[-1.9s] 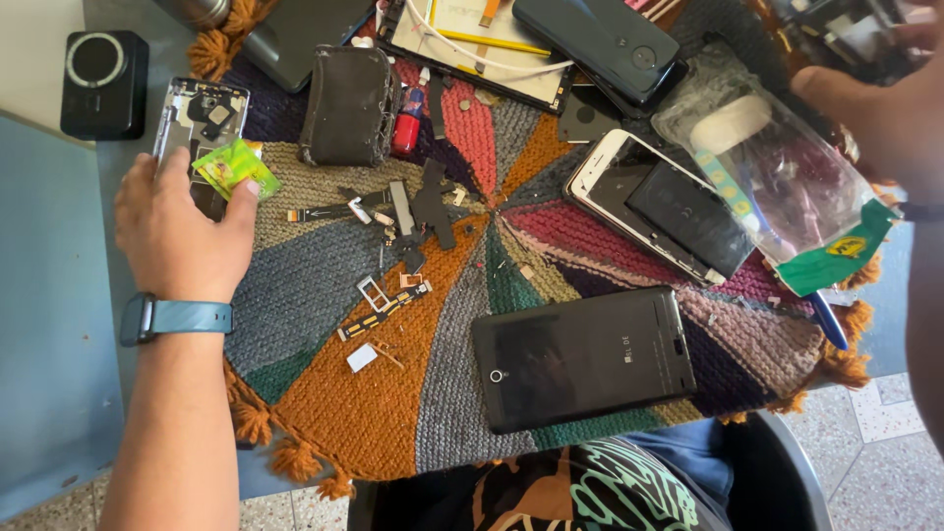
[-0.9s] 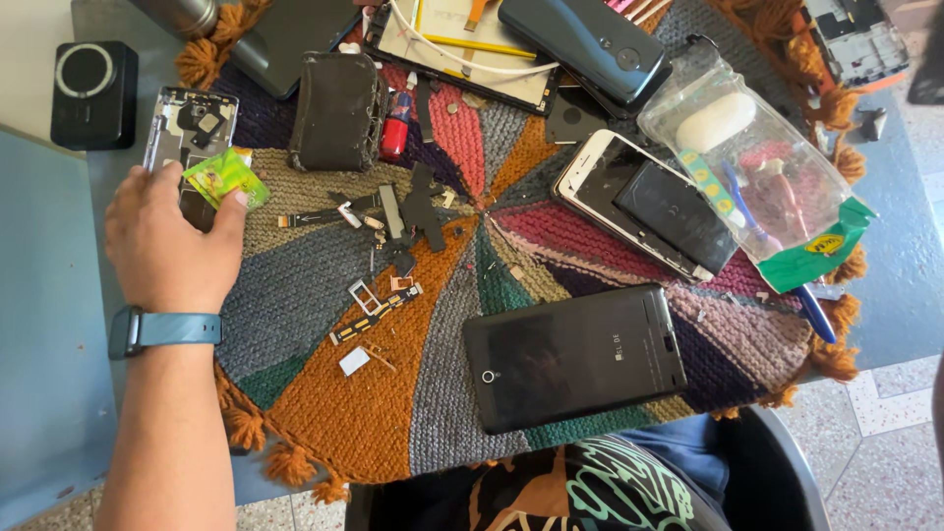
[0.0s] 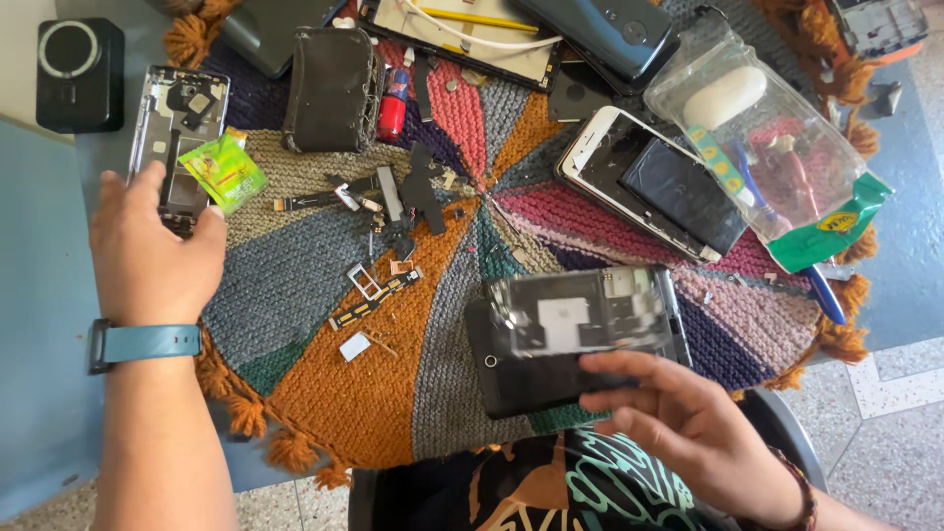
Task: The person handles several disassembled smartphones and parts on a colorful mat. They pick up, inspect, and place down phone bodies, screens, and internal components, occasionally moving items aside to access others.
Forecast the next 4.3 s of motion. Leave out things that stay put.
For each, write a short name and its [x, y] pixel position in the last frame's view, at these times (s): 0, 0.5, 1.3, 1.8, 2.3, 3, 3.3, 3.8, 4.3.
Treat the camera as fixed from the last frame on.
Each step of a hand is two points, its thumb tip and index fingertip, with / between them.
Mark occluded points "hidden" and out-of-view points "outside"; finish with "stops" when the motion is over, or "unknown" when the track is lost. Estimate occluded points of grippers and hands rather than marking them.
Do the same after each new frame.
silver phone back cover: [177, 145] [160, 190] [222, 280] [506, 316] [546, 330] [504, 345] [583, 375] [596, 357] [622, 368]
phone screen and inner frame assembly: [578, 311] [573, 349] stops
clear plastic bag with green top: [764, 143] [764, 143] [819, 56] [751, 52] stops
small green sachet: [223, 171] [233, 195] [221, 226] [213, 248] stops
left hand: [210, 218]/[151, 174] [186, 249]/[106, 207] [244, 361]/[142, 306] [465, 397]/[430, 315] [511, 405]/[496, 319] [463, 427]/[415, 347] [514, 446]/[501, 327] [503, 383]/[491, 301] [522, 339]/[519, 291]
right hand: [627, 415]/[599, 358] [773, 349]/[750, 304] [870, 59]/[862, 54] [808, 144]/[819, 122] [608, 338]/[606, 303] [615, 332]/[598, 283] [649, 310]/[606, 324] [719, 308]/[626, 359] [715, 392]/[636, 372]

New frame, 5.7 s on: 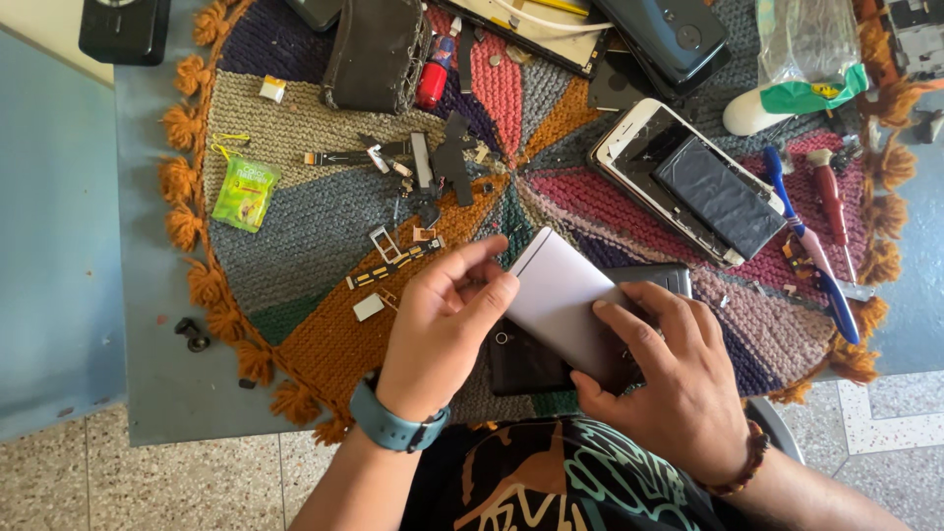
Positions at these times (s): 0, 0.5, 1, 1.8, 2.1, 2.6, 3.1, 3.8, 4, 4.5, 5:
silver phone back cover: [578, 310] [582, 314] [581, 321] [596, 328] [599, 343] [597, 337] [595, 342] [684, 279] [740, 268] [722, 289] [679, 321]
phone screen and inner frame assembly: hidden hidden hidden [581, 331] [583, 342] [585, 338] [587, 343] [578, 345] [572, 339] [556, 320] [554, 320]
left hand: [512, 282]/[512, 243] [524, 318]/[526, 262] [498, 328]/[524, 270] [549, 370]/[535, 262] [571, 404]/[546, 261] [567, 408]/[546, 271] [568, 417]/[543, 274] [560, 417]/[532, 277] [550, 410]/[519, 270] [526, 385]/[482, 269] [506, 346]/[488, 281]
right hand: [585, 378]/[606, 302] [606, 388]/[620, 307] [605, 397]/[610, 316] [607, 405]/[613, 302] [637, 436]/[612, 326] [640, 423]/[611, 332] [640, 422]/[606, 339] [735, 373]/[673, 275] [742, 370]/[677, 273] [684, 385]/[702, 235] [664, 383]/[672, 259]

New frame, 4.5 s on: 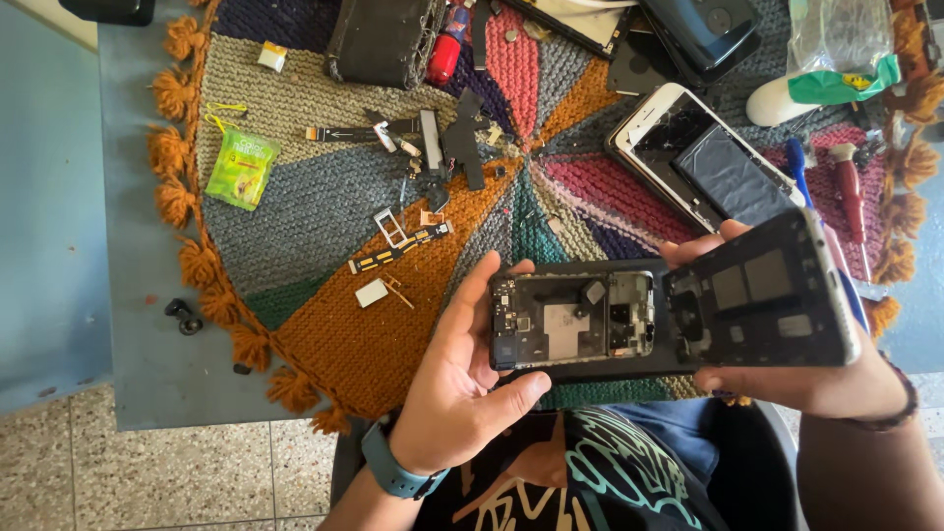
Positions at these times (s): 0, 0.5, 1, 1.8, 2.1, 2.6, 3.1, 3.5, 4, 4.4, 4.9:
silver phone back cover: [758, 292] [706, 323] [655, 255] [644, 256] stops
phone screen and inner frame assembly: [572, 317] [569, 317] [543, 314] [533, 315] [533, 317] [529, 312] [531, 314] stops
small square metal phone component: [594, 292] [587, 292] [555, 285] [546, 286] [552, 292] [595, 275] [587, 275] [585, 280] [506, 358] [498, 347] [498, 347]
left hand: [536, 383]/[492, 259] [516, 341]/[497, 272] [489, 345]/[462, 280] [470, 343]/[451, 281] [471, 342]/[453, 277] [469, 340]/[448, 271] [473, 341]/[454, 271] [470, 345]/[459, 270] [468, 345]/[457, 264] [473, 344]/[454, 260] [495, 350]/[450, 259]
right hand: [699, 385]/[730, 231] [678, 383]/[693, 254] [646, 318]/[693, 233] [543, 323]/[559, 270] [557, 329]/[556, 275] [627, 294]/[623, 280] [587, 315]/[601, 286] [604, 299]/[606, 279] [538, 376]/[513, 357] [530, 370]/[509, 348] [642, 324]/[671, 255]

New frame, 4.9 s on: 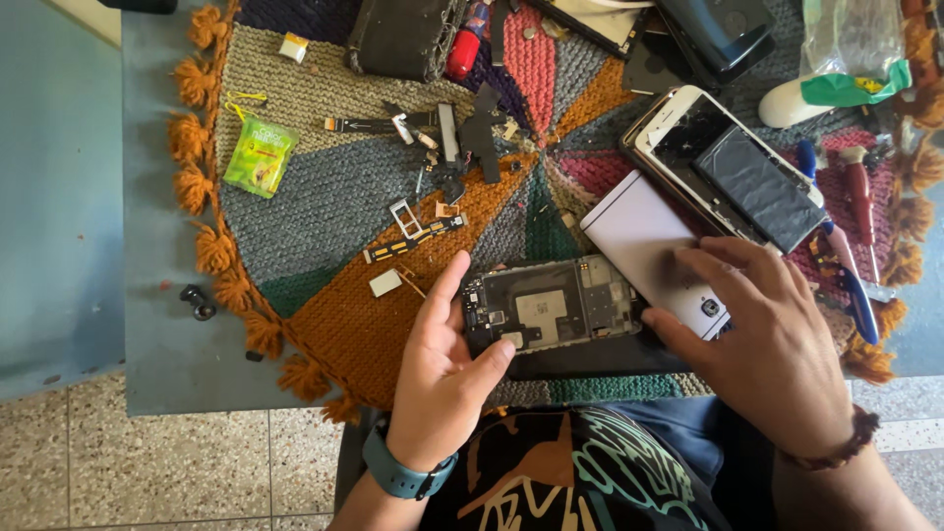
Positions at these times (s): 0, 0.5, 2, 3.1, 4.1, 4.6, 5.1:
silver phone back cover: [659, 255] [618, 297] [578, 325] [625, 378] [608, 340] [582, 336] [585, 343]
left hand: [509, 342]/[465, 251] [465, 323]/[470, 251] [497, 357]/[472, 280] [579, 413]/[602, 366] [545, 349]/[614, 311] [558, 370]/[584, 308] [565, 366]/[550, 313]
right hand: [654, 319]/[684, 251] [634, 357]/[638, 282] [662, 320]/[651, 275] [667, 351]/[656, 302] [587, 414]/[595, 318] [572, 421]/[570, 334] [689, 357]/[690, 322]

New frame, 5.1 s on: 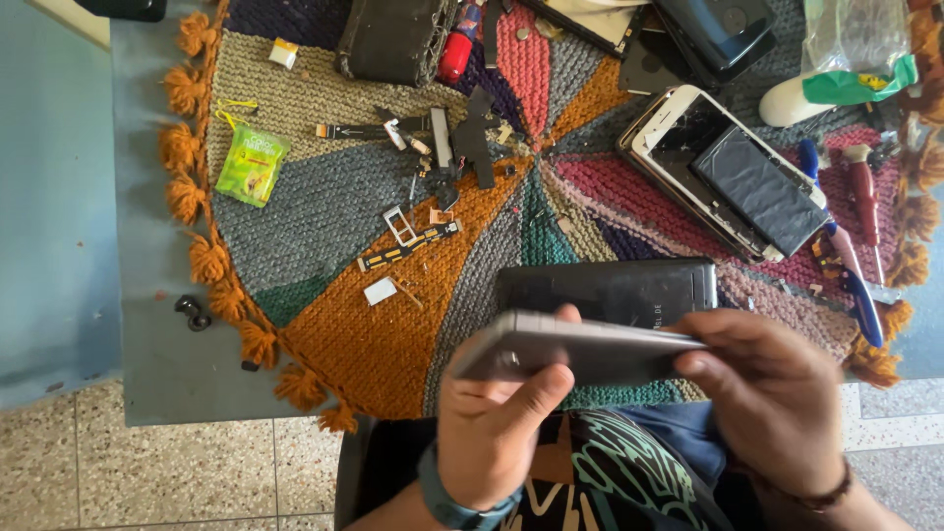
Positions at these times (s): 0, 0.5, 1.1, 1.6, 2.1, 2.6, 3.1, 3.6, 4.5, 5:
silver phone back cover: [578, 351] [605, 392] [618, 443] [618, 324] [620, 364] [634, 386] [683, 393] [679, 407] [622, 390] hidden
phone screen and inner frame assembly: hidden [611, 377] [625, 389] [624, 350] [631, 355] [649, 373] [691, 376] [694, 378] [658, 375] [675, 351]
left hand: [559, 372]/[544, 319] [564, 413]/[565, 376] [533, 383]/[545, 367] [535, 386]/[529, 331] [556, 379]/[554, 352] [555, 394]/[570, 365] [638, 422]/[637, 353] [661, 421]/[660, 396] [613, 406]/[613, 373] [577, 331]/[589, 304]
right hand: [688, 360]/[689, 324] [704, 391]/[739, 338] [666, 419]/[660, 382] [665, 370]/[654, 326] [676, 382]/[669, 343] [672, 402]/[662, 345] [721, 414]/[745, 348] [712, 433]/[740, 368] [668, 392]/[658, 354] [646, 414]/[658, 294]

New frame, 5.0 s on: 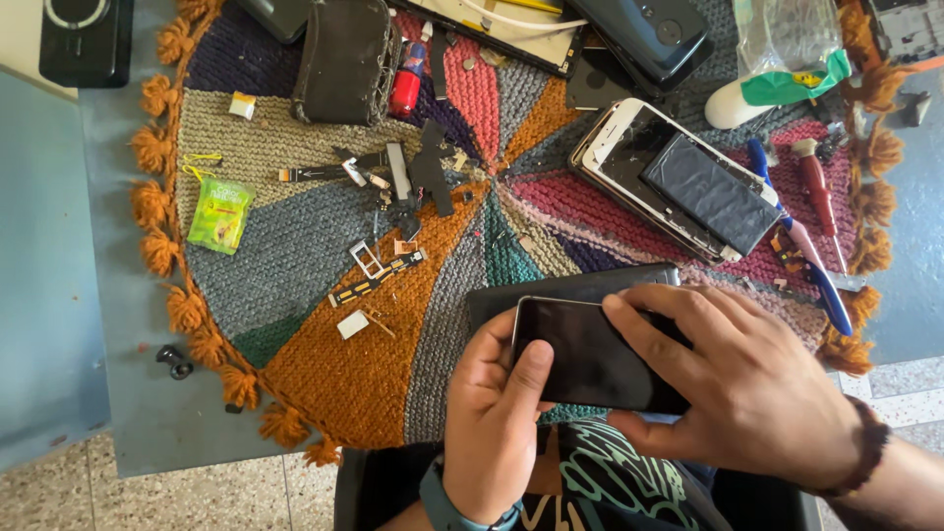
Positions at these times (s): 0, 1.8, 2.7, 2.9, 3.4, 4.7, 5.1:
phone screen and inner frame assembly: [605, 355] [892, 19] stops
black tablet: [575, 332] [575, 332] [583, 335] [648, 287] [620, 327] [526, 339] [561, 331]
dark smartphone with blue edge: [279, 18] hidden [236, 256] stops
right hand: [614, 416]/[608, 298] [887, 196]/[917, 187] [617, 401]/[592, 280] [696, 396]/[673, 252] [672, 301]/[624, 343] [560, 356]/[562, 311] [617, 411]/[576, 339]

